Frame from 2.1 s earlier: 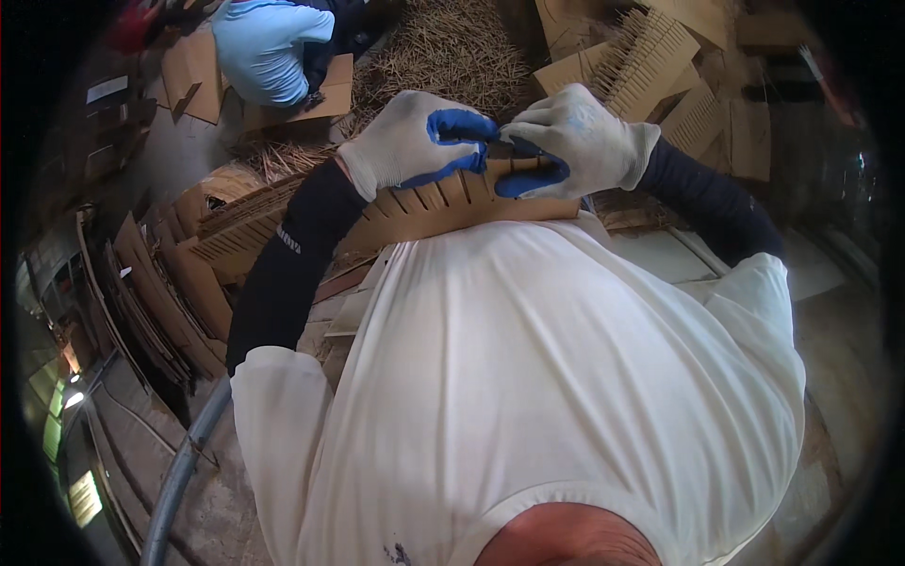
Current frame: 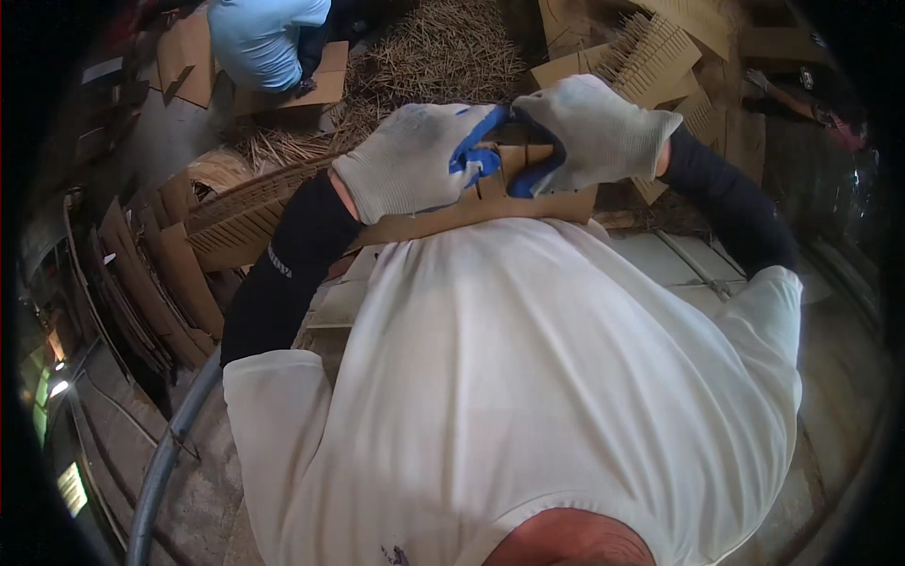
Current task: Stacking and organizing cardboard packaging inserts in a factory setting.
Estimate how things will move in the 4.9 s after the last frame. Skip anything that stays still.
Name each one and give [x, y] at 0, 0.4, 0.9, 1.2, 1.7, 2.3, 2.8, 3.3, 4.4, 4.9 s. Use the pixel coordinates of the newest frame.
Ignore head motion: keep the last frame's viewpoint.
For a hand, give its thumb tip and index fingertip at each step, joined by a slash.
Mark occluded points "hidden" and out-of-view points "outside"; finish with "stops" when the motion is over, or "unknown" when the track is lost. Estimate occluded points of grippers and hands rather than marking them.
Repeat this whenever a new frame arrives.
stack of long slotted cardboard inserts: [382, 219] [386, 224] [390, 199] [378, 203] [354, 171] [362, 155] [364, 121] [345, 147] [354, 142] [350, 151]
left hand: [479, 159]/[494, 110] [468, 146]/[487, 110] [484, 137]/[499, 111] [475, 137]/[491, 107] [503, 177]/[500, 123] [489, 157]/[496, 135] [491, 194]/[468, 117] [488, 179]/[498, 146] [475, 174]/[501, 150] [486, 185]/[498, 146]
right hand: [534, 178]/[533, 123] [510, 184]/[519, 134] [520, 198]/[514, 141] [519, 197]/[519, 138] [522, 185]/[526, 127] [512, 188]/[513, 127] [522, 196]/[521, 136] [519, 198]/[515, 137] stops

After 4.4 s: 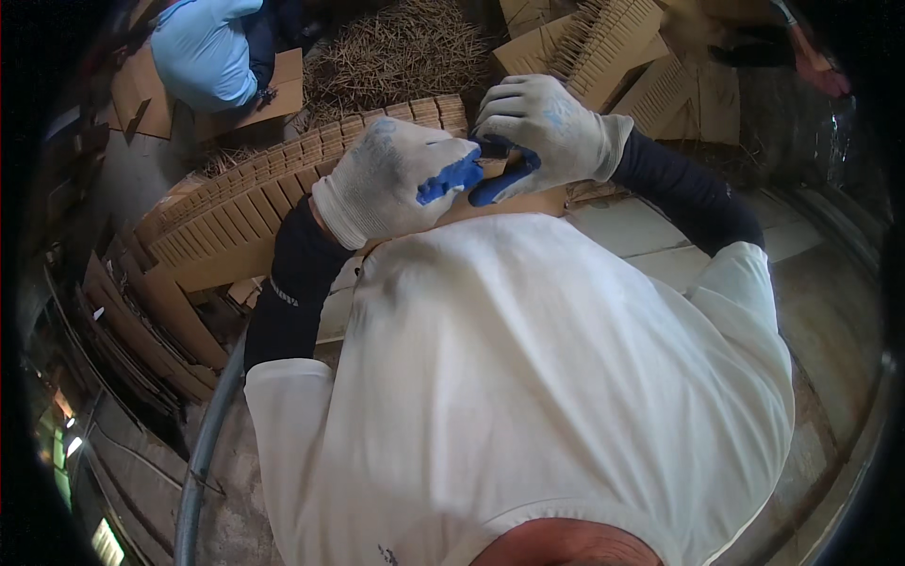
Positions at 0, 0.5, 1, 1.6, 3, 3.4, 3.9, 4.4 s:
stack of long slotted cardboard inserts: [318, 167] [316, 178] [318, 183] [329, 189] [344, 182] stops
left hand: [450, 181]/[473, 153] [462, 193]/[470, 151] [460, 191]/[469, 168] [468, 207]/[464, 172] [494, 189]/[481, 171] [484, 200]/[469, 165] [477, 184]/[476, 153] [476, 175]/[466, 168]
right hand: [492, 200]/[490, 139] [492, 199]/[492, 140] [492, 199]/[493, 147] [509, 187]/[494, 146] [517, 175]/[500, 142] [523, 167]/[505, 134] [521, 169]/[498, 128] [525, 155]/[497, 115]

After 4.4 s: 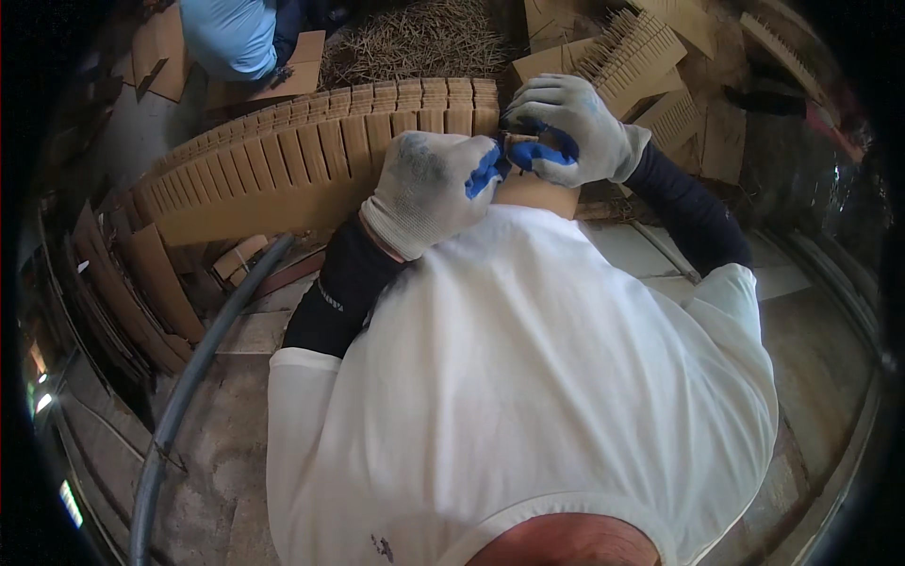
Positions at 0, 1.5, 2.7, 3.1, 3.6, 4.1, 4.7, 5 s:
stack of long slotted cardboard inserts: [353, 163] [228, 133] [182, 108] [174, 103] [115, 163] [121, 150] [141, 137] [174, 97]
left hand: [490, 172]/[482, 163] [239, 160]/[263, 111] [272, 166]/[241, 143] [265, 161]/[242, 144] [191, 177]/[175, 155] [194, 169]/[184, 141] [214, 162]/[203, 137] [226, 119]/[223, 101]
right hand: [539, 160]/[517, 117] [399, 139]/[383, 98] [248, 122]/[251, 52] [240, 90]/[232, 31] [289, 133]/[269, 66] [304, 120]/[296, 76] [320, 82]/[312, 80] [327, 103]/[320, 81]

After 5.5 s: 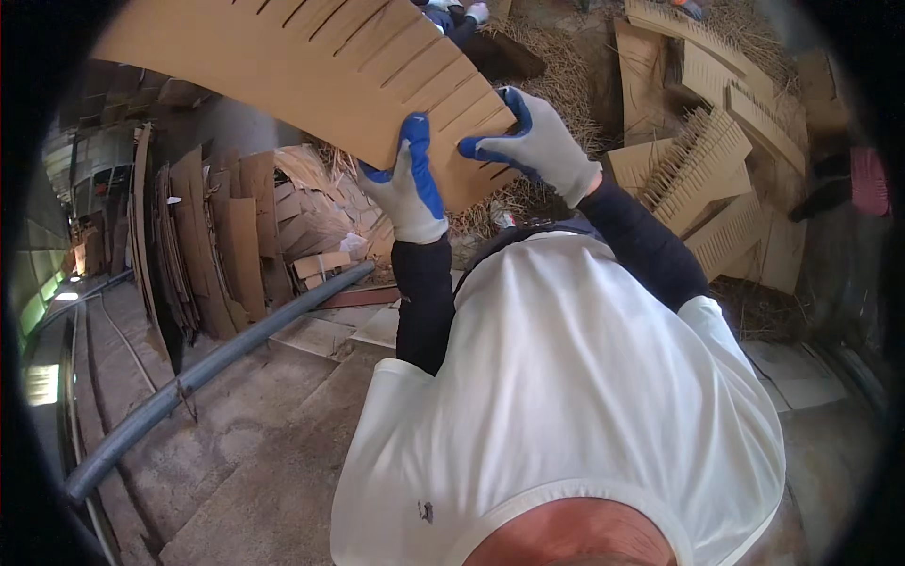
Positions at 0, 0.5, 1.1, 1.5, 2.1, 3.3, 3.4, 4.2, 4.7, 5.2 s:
stack of long slotted cardboard inserts: [346, 82] [365, 77] [355, 68] [394, 21] [645, 3] outside outside [691, 165] [777, 219] [792, 202]
left hand: [411, 125]/[381, 115] [427, 132]/[392, 123] [414, 129]/[392, 115] [424, 144]/[403, 117] [572, 147]/[538, 102] [439, 10]/outside outside [700, 179]/[716, 155] [761, 193]/[766, 181] [782, 215]/[792, 152]
right hand: [470, 150]/[475, 111] [477, 136]/[472, 119] [607, 91]/[569, 61] [545, 166]/[553, 92] [633, 75]/[631, 67] [581, 136]/[634, 110] [570, 149]/[625, 122] [702, 216]/[723, 216] [786, 240]/[814, 224] [792, 230]/[822, 225]

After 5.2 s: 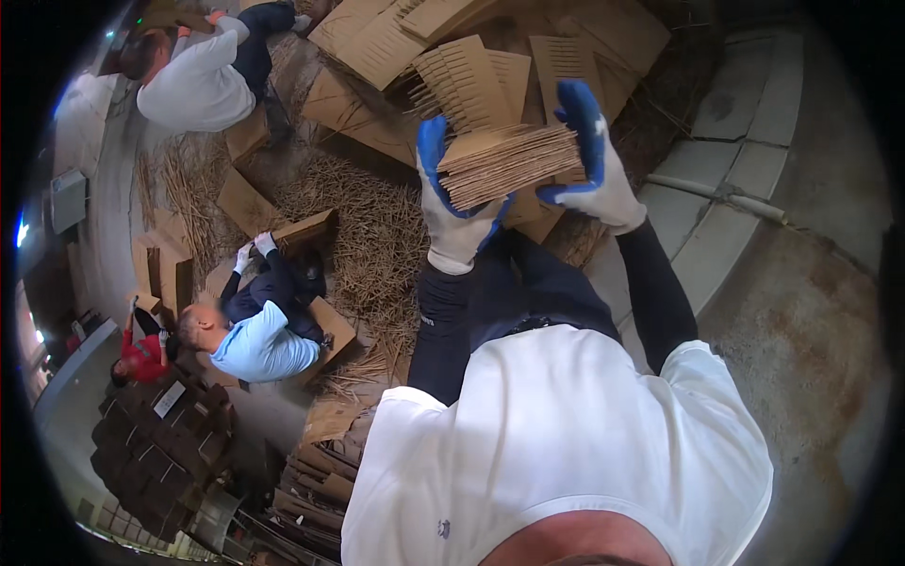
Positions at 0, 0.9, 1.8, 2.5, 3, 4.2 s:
stack of long slotted cardboard inserts: [506, 167] [445, 106] [451, 180] [695, 155] [672, 136] [596, 133]
left hand: [520, 192]/[432, 125] [437, 143]/[376, 101] unknown
right hand: [545, 192]/[576, 86] [549, 151]/[578, 41] [487, 186]/[488, 141] [723, 162]/[707, 144] [682, 146]/[679, 142] [604, 114]/[604, 114]

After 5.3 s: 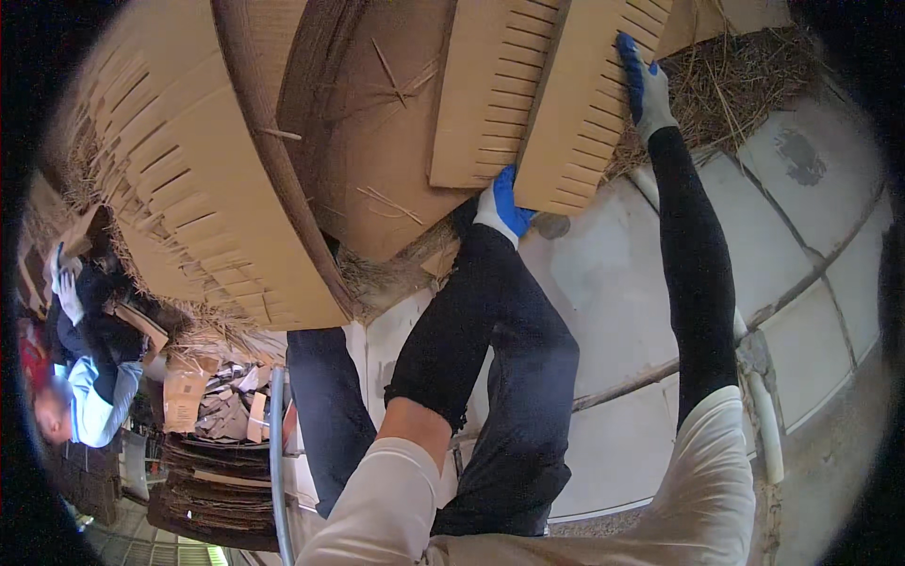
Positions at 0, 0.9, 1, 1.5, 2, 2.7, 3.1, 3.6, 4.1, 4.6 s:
stack of long slotted cardboard inserts: [594, 71] [614, 29] [610, 22] outside outside [606, 7] [594, 13] [585, 18] [589, 23] [593, 29]
left hand: [537, 189]/[531, 172] [522, 217]/[513, 200] [544, 165]/[526, 148] [599, 6]/[570, 0] outside outside [543, 102]/[518, 96] [555, 139]/[511, 118] [562, 132]/[530, 117] [557, 133]/[533, 129]
right hand: [627, 46]/[620, 38] [619, 67]/[618, 64] [632, 61]/[627, 58] [631, 22]/[620, 19] [626, 16]/[617, 14] outside [633, 96]/[612, 85] [590, 117]/[580, 113] [593, 109]/[582, 110] [602, 110]/[587, 110]

